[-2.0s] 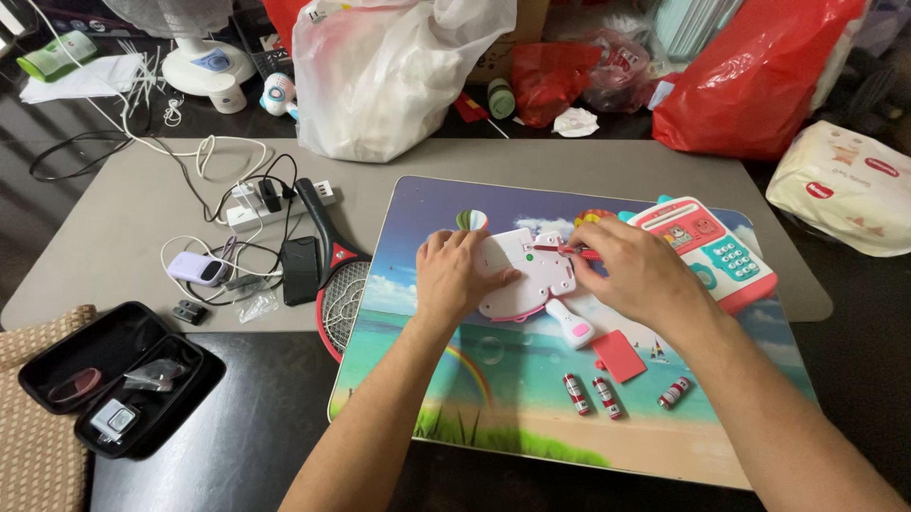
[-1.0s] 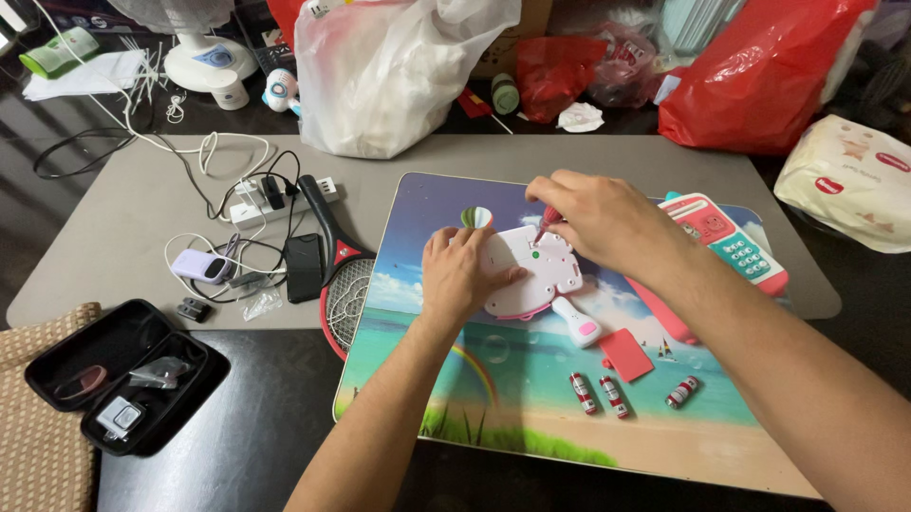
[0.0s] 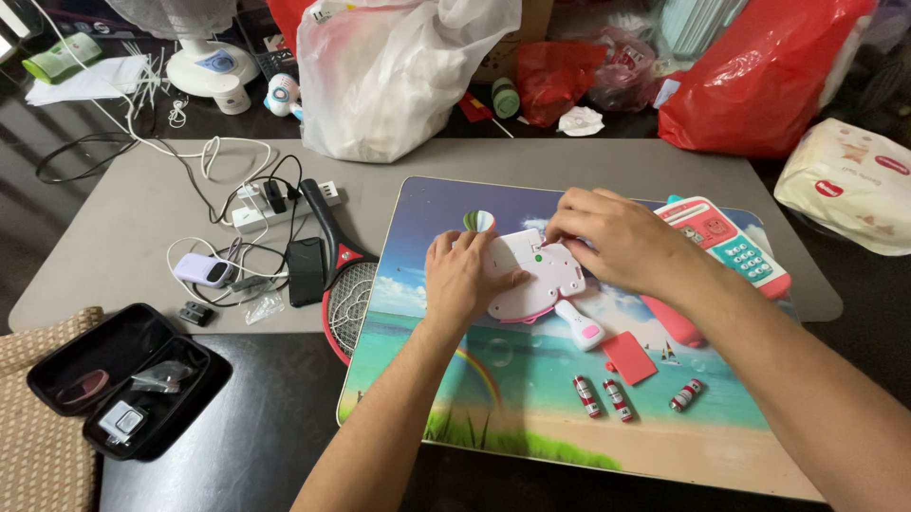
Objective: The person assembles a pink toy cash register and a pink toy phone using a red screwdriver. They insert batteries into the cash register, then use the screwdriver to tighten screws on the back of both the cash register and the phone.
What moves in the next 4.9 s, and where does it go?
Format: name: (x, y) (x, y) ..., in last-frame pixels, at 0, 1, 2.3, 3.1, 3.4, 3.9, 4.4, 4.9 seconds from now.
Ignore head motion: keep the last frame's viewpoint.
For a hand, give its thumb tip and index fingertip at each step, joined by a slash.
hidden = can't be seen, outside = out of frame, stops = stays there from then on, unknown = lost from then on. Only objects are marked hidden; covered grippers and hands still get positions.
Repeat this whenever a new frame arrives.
red screwdriver: (552, 239) (610, 237) (614, 245) (607, 251) (579, 268) (582, 267) stops
white battery cover: hidden (533, 250) (533, 250) (533, 250) (533, 250) (528, 252) (440, 230) (436, 274)
left hand: (527, 278)/(489, 226) (531, 265)/(533, 240) (540, 337)/(540, 324) (530, 284)/(514, 234) (524, 288)/(515, 235) (527, 277)/(518, 235) (446, 239)/(422, 225) (445, 291)/(423, 262)
right hand: (564, 244)/(550, 237) (612, 244)/(611, 217) (620, 247)/(629, 239) (617, 245)/(619, 251) (592, 279)/(591, 264) (580, 275)/(583, 272) (586, 270)/(593, 271) (591, 276)/(590, 264)

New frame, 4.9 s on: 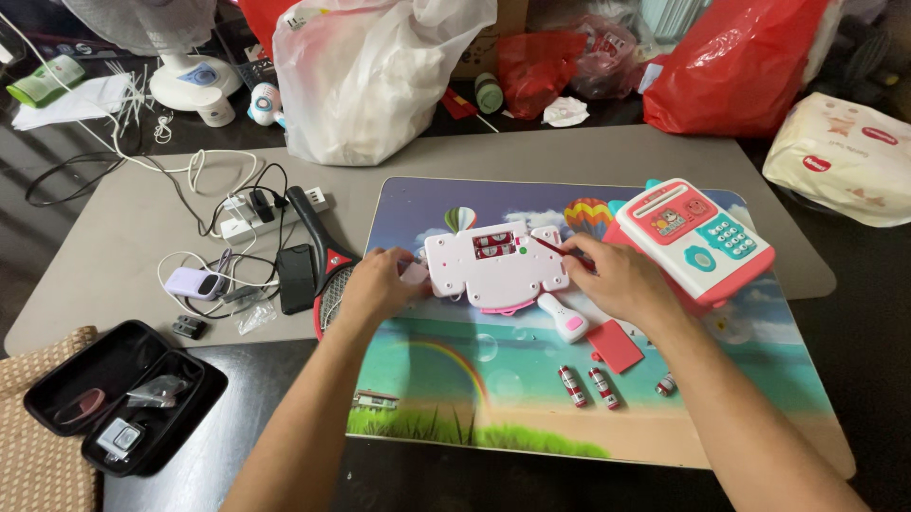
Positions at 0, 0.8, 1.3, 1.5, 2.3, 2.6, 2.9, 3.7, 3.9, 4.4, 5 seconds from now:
red screwdriver: (565, 252) (516, 235) (512, 231) (537, 233) (502, 266) (495, 280) (474, 307) (598, 240) (592, 280) (593, 295) (612, 240)
white battery cover: (414, 272) (403, 288) stops
red and white battery: (495, 250) (495, 250) (495, 250) (495, 250) (495, 250) (495, 250) (495, 250) (480, 248) (480, 275) (503, 346) (498, 351)
left hand: (428, 289)/(406, 261) (499, 252)/(478, 206) (498, 251)/(492, 238) (496, 276)/(476, 228) (488, 274)/(467, 224) (485, 276)/(468, 225) (471, 276)/(468, 224) (482, 256)/(475, 237) (475, 279)/(472, 274) (488, 340)/(482, 328) (505, 264)/(469, 220)
right hand: (569, 264)/(568, 252) (522, 251)/(528, 240) (501, 247)/(502, 218) (522, 248)/(530, 229) (489, 280)/(495, 255) (486, 286)/(486, 262) (480, 324)/(472, 289) (577, 240)/(580, 220) (608, 308)/(574, 270) (611, 323)/(585, 311) (602, 246)/(603, 233)

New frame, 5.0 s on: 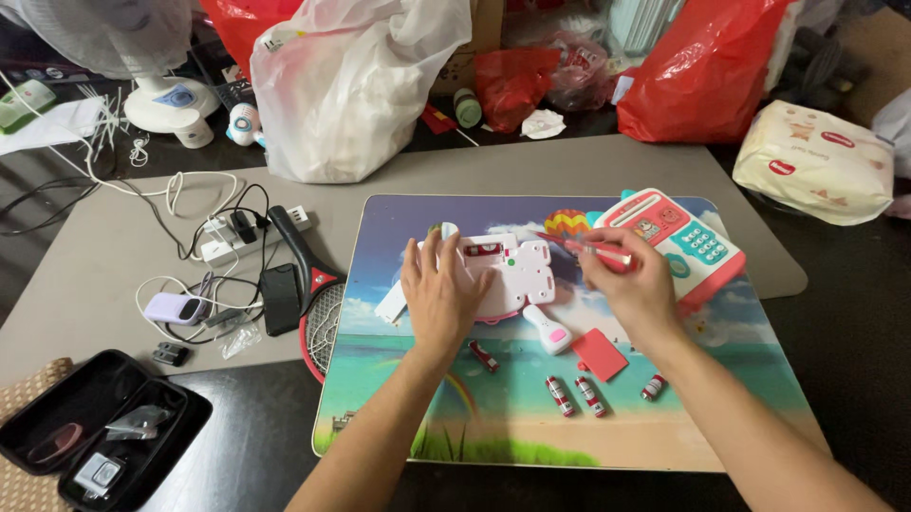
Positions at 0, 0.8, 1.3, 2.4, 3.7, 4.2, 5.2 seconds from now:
red screwdriver: (592, 249) (556, 246) (567, 238) (608, 230) (600, 304) (607, 315) (607, 315)
red and white battery: (483, 249) (483, 249) (491, 252) hidden (509, 376) (509, 376) (509, 351)
red and white battery: (559, 395) (559, 395) (559, 395) (559, 395) hidden hidden (437, 276)
red and white battery: (589, 395) (589, 395) (589, 395) (589, 395) hidden hidden (431, 306)
left hand: (490, 275)/(453, 233) (494, 271)/(456, 230) (491, 269)/(485, 251) (499, 311)/(500, 296) (602, 424)/(608, 401) (588, 403)/(599, 382) (424, 265)/(440, 266)
right hand: (583, 255)/(583, 242) (545, 245)/(553, 243) (576, 229)/(568, 237) (615, 204)/(605, 217) (603, 347)/(593, 321) (607, 346)/(599, 322) (510, 372)/(499, 358)

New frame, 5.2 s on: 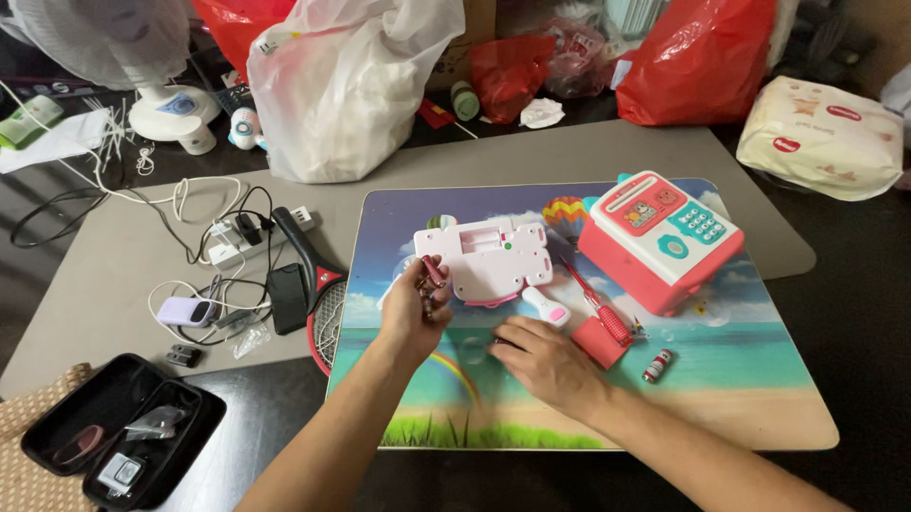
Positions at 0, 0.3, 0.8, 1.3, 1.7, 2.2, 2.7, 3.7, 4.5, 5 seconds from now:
red and white battery: (475, 363) (475, 363) (475, 363) (475, 363) (518, 362) (526, 370) stops
red and white battery: (504, 341) (516, 341) (535, 341) stops
red and white battery: (433, 270) (456, 270) (473, 255) (520, 228) (518, 229) (503, 230) (479, 233) (497, 250) stops
red and white battery: (427, 300) (447, 297) hidden hidden hidden hidden hidden hidden hidden hidden
left hand: (419, 260)/(435, 260) (442, 255)/(458, 259) (461, 250)/(470, 243) (480, 369)/(481, 325) (504, 371)/(504, 355) (499, 314)/(482, 280) (470, 264)/(401, 223) (472, 270)/(401, 230) (442, 271)/(423, 232) (465, 323)/(447, 298)
right hand: (506, 363)/(495, 349) (503, 349)/(497, 328) (480, 272)/(486, 264) (535, 230)/(534, 220) (528, 232)/(539, 225) (513, 232)/(525, 232) (485, 234)/(503, 233) (498, 259)/(498, 243) (521, 343)/(514, 307) (558, 343)/(569, 307)

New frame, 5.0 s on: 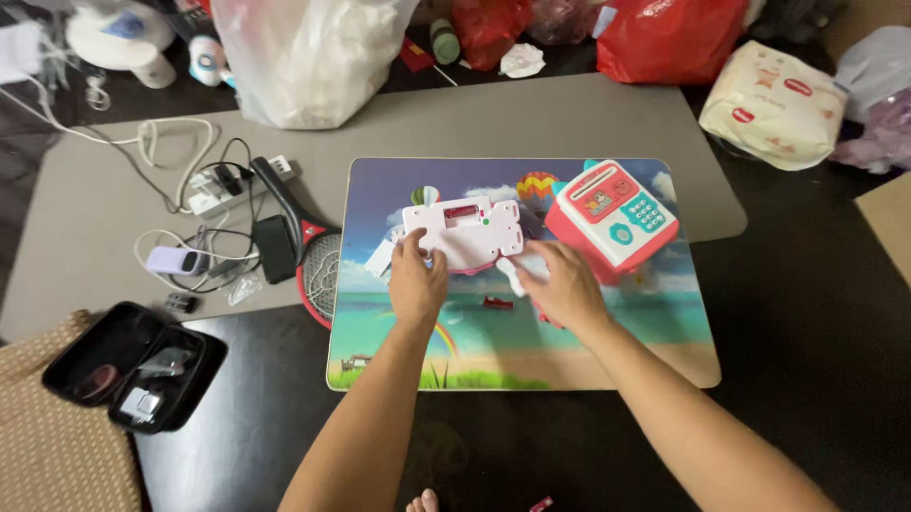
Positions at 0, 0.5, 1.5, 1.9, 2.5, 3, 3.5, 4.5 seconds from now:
red and white battery: (541, 503) (541, 503) (552, 481) (557, 471) (486, 272) (504, 225) (512, 207) (466, 191)
left hand: (435, 251)/(421, 230) (477, 305)/(457, 277) outside (566, 484)/(553, 476) (481, 292)/(480, 281) (498, 240)/(495, 233) (452, 205)/(460, 211) (456, 205)/(452, 193)
right hand: (516, 269)/(528, 239) (557, 304)/(573, 271) (603, 463)/(614, 431) (583, 436)/(594, 403) (488, 304)/(495, 258) (499, 227)/(504, 217) (516, 194)/(515, 185) (461, 200)/(463, 184)

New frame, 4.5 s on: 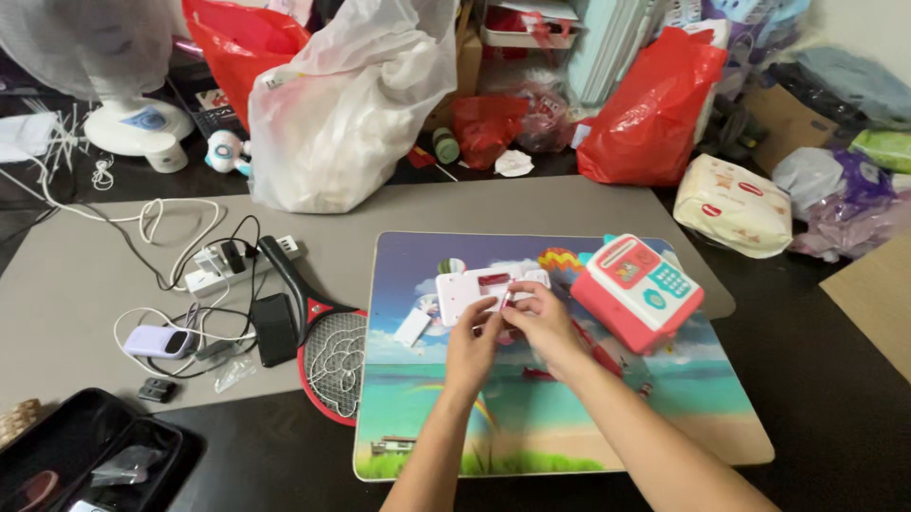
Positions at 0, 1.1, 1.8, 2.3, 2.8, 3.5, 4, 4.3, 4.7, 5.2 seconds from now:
red screwdriver: (598, 351) hidden hidden hidden (581, 323) (574, 301) (565, 302) (556, 294) (533, 276) (554, 245)
white battery cover: (413, 327) (413, 327) (413, 327) (413, 327) (413, 327) (413, 327) (413, 327) (418, 309) (449, 284) (518, 258)
red and white battery: (505, 299) (492, 275) stops
left hand: (497, 315)/(492, 300) (486, 280)/(482, 270) (478, 296)/(489, 276) (487, 359)/(501, 341) (487, 364)/(494, 341) (486, 380)/(482, 350) (472, 341)/(465, 324) (418, 322)/(398, 292) (451, 298)/(436, 257) (460, 275)/(419, 242)
right hand: (502, 310)/(504, 292) (522, 301)/(537, 265) (525, 298)/(536, 266) (563, 316)/(563, 302) (591, 340)/(592, 330) (569, 317)/(569, 301) (560, 319)/(567, 308) (548, 301)/(557, 298) (519, 288)/(521, 289) (527, 261)/(541, 256)

